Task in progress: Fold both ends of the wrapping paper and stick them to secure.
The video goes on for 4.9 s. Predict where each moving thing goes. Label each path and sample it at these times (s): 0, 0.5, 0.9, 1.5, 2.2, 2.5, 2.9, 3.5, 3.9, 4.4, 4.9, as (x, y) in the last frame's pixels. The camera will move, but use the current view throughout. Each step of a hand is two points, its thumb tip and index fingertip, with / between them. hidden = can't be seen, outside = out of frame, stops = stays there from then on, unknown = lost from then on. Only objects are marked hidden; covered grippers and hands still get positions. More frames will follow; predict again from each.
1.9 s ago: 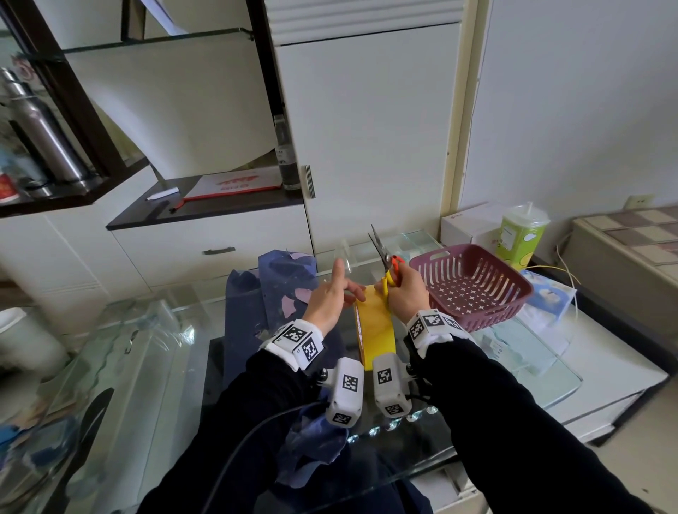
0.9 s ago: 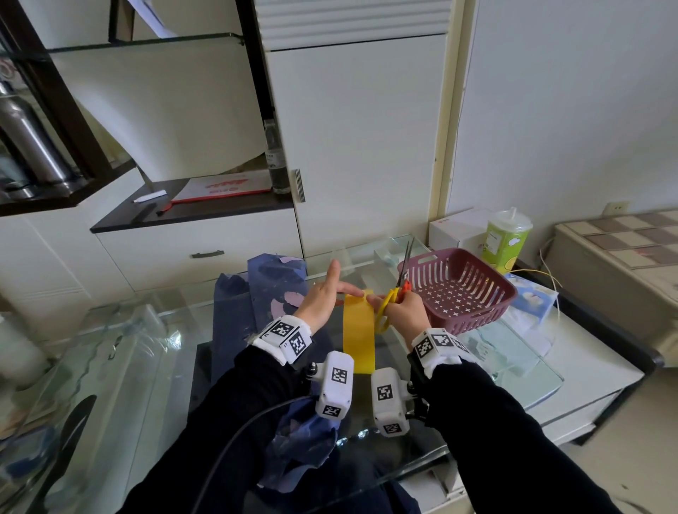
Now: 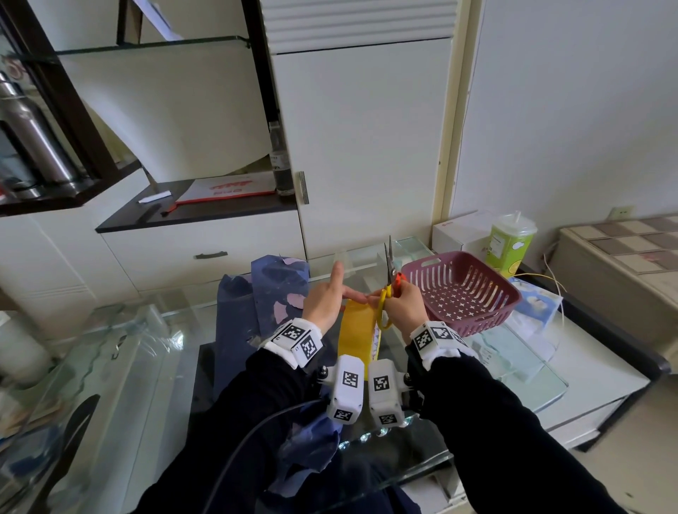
scissors with red and yellow handles: (391, 282) (397, 286) (395, 297) (390, 305) (375, 308) (370, 307) (379, 335) (367, 364) (356, 387) stops
yellow tape roll: (358, 334) (361, 338) (360, 350) (352, 352) (344, 352) (338, 348) (331, 354) stops
piece of clear tape: (344, 265) (354, 276) (369, 288) (363, 285) (353, 277) (331, 262) (319, 277) (314, 266) (312, 268) (320, 273) (305, 271)
left hand: (336, 260)/(365, 301) (354, 274)/(358, 295) (370, 288)/(361, 291) (363, 284)/(352, 286) (353, 279)/(342, 278) (332, 260)/(323, 266) (319, 267)/(314, 276) (312, 262)/(309, 271) (310, 264)/(308, 271) (320, 266)/(315, 276) (298, 267)/(299, 278)
right hand: (373, 304)/(383, 300) (375, 308)/(380, 305) (369, 322)/(372, 318) (356, 318)/(371, 326) (342, 328)/(357, 333) (334, 332)/(355, 335) (353, 333)/(368, 358) (369, 371)/(380, 362) (368, 352)/(366, 348) (322, 311)/(323, 309) (325, 310)/(327, 306)

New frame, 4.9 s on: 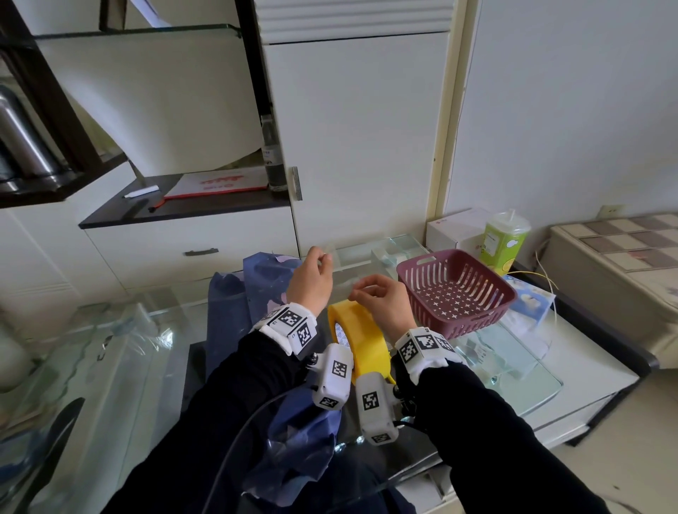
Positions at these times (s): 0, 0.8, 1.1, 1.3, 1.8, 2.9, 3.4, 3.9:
yellow tape roll: (359, 338) (351, 346) (347, 353) (343, 360) (329, 344) (351, 358) (360, 400) (358, 406)
piece of clear tape: (333, 258) (317, 271) (312, 273) (309, 278) (296, 271) (303, 310) (302, 359) (311, 381)
left hand: (327, 253)/(326, 264) (313, 266)/(317, 276) (306, 268)/(312, 277) (304, 271)/(308, 282) (291, 265)/(295, 275) (300, 302)/(299, 316) (296, 352)/(297, 359) (306, 375)/(310, 391)
right hand: (351, 294)/(354, 290) (354, 303)/(350, 304) (355, 307)/(341, 309) (346, 310)/(338, 311) (328, 304)/(341, 300) (350, 324)/(372, 315) (344, 388)/(381, 358) (344, 394)/(371, 375)

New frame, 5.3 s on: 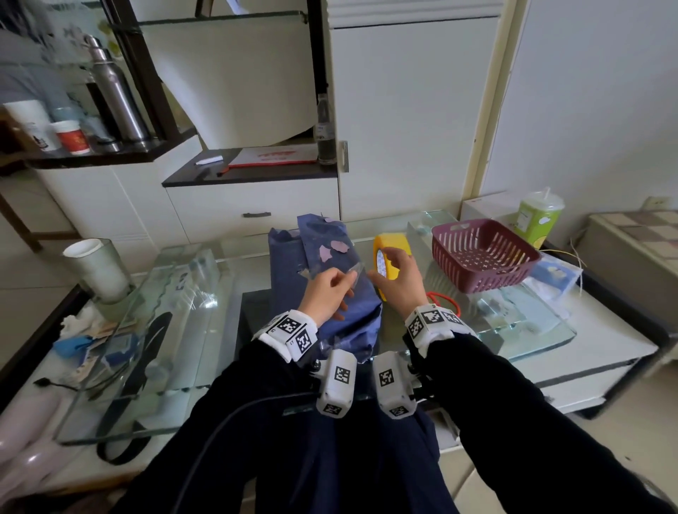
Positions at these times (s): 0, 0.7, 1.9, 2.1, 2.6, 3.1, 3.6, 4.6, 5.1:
yellow tape roll: (391, 259) (356, 236) stops
box wrapped in blue paper: (321, 286) (321, 286) (303, 266) (302, 270) (313, 276) (315, 278) (323, 278) (340, 270) (326, 268)
piece of clear tape: (357, 272) (350, 278) (333, 272) (331, 262) (332, 267) (323, 271) (333, 275) (343, 285) (332, 283)
left hand: (355, 269)/(349, 286) (339, 280)/(332, 286) (301, 283)/(292, 286) (298, 285)/(288, 288) (312, 297)/(305, 294) (313, 293)/(310, 292) (328, 293)/(320, 292) (340, 290)/(340, 283) (330, 288)/(330, 281)
right hand: (368, 271)/(381, 250) (358, 282)/(361, 269) (345, 271)/(341, 267) (338, 267)/(330, 273) (338, 263)/(341, 263) (333, 264)/(336, 268) (346, 265)/(351, 270) (351, 283)/(350, 282) (345, 287)/(340, 293)

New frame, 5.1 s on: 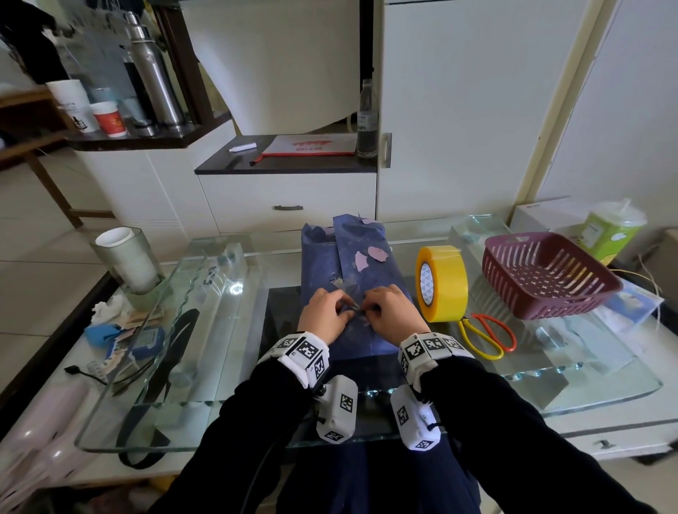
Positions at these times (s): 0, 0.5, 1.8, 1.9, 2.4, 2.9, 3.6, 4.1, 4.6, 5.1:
box wrapped in blue paper: (350, 287) (321, 277) (257, 320) (250, 331) (214, 349) (307, 301) (339, 317) (377, 326) (344, 368) (306, 416)
piece of clear tape: (355, 304) (327, 296) (268, 335) (259, 346) hidden hidden hidden hidden hidden hidden
left hand: (352, 309)/(352, 302) (324, 299)/(323, 293) (247, 332)/(235, 326) (252, 350)/(223, 339) (196, 373)/(191, 356) (300, 333)/(301, 298) (275, 335)/(307, 318) (322, 322)/(309, 350) (283, 353)/(275, 374) (258, 388)/(248, 374)
right hand: (369, 309)/(363, 315) (342, 306)/(331, 308) (297, 329)/(297, 304) (288, 344)/(302, 316) (246, 399)/(232, 384) (353, 328)/(338, 321) (377, 299)/(373, 281) (385, 296)/(396, 270) (348, 328)/(376, 293) (325, 381)/(353, 349)

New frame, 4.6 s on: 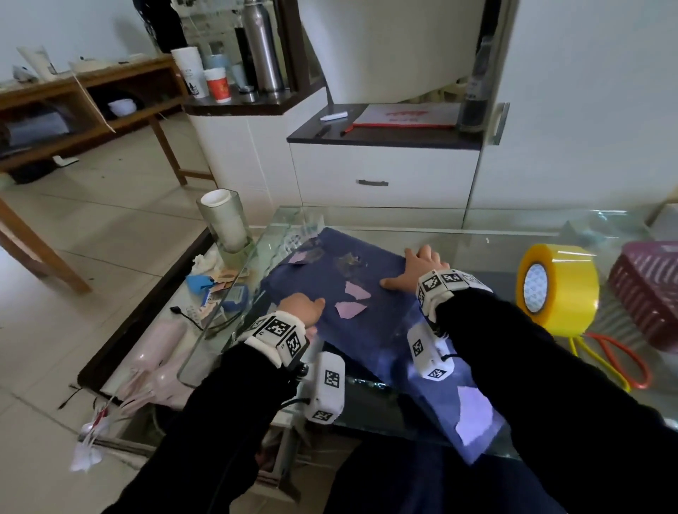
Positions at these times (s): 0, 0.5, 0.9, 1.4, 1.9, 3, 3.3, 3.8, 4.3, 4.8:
yellow tape roll: (557, 289) (557, 289) (557, 289) (557, 289) (557, 289) (557, 289) (557, 289) (557, 289) (517, 226) (496, 245)
box wrapped in blue paper: (373, 318) (331, 364) (340, 366) (352, 341) (447, 296) (588, 169) (566, 186) (526, 203) (498, 218) (507, 211)
left hand: (319, 300)/(311, 319) (296, 329)/(287, 317) (308, 333)/(295, 337) (315, 325)/(296, 341) (362, 300)/(351, 322) (451, 246)/(442, 254) (449, 263)/(433, 262) (434, 263)/(428, 238) (431, 250)/(439, 246) (478, 233)/(465, 229)
right hand: (380, 281)/(407, 255) (355, 328)/(382, 305) (363, 330)/(388, 309) (393, 340)/(409, 308) (422, 285)/(412, 251) (499, 252)/(488, 215) (500, 256)/(494, 220) (494, 269)/(484, 247) (504, 237)/(490, 227) (502, 248)/(513, 236)

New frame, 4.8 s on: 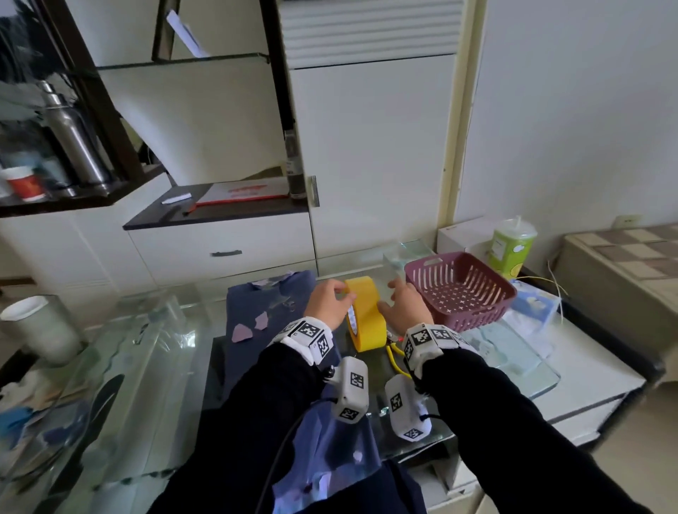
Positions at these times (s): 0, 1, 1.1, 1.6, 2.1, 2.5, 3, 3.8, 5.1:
scissors with red and yellow handles: (394, 353) (394, 353) (394, 353) (394, 353) (394, 353) (394, 353) (394, 353) (394, 353) (390, 337)
yellow tape roll: (364, 313) (364, 307) (366, 304) (377, 301) (378, 307) (376, 311) (356, 330) (355, 337) (351, 313)
left hand: (354, 292)/(343, 287) (350, 280)/(345, 283) (354, 277)/(354, 288) (364, 292)/(360, 293) (363, 285)/(346, 278) (355, 308)/(367, 287) (349, 290)/(344, 293) (340, 270)/(336, 278) (348, 260)/(340, 267)
right hand: (380, 302)/(389, 284) (360, 299)/(377, 293) (359, 300)/(375, 296) (368, 306)/(382, 301) (368, 318)/(384, 298) (365, 320)/(381, 302) (346, 330)/(365, 312) (347, 334)/(353, 306) (405, 342)/(414, 336)

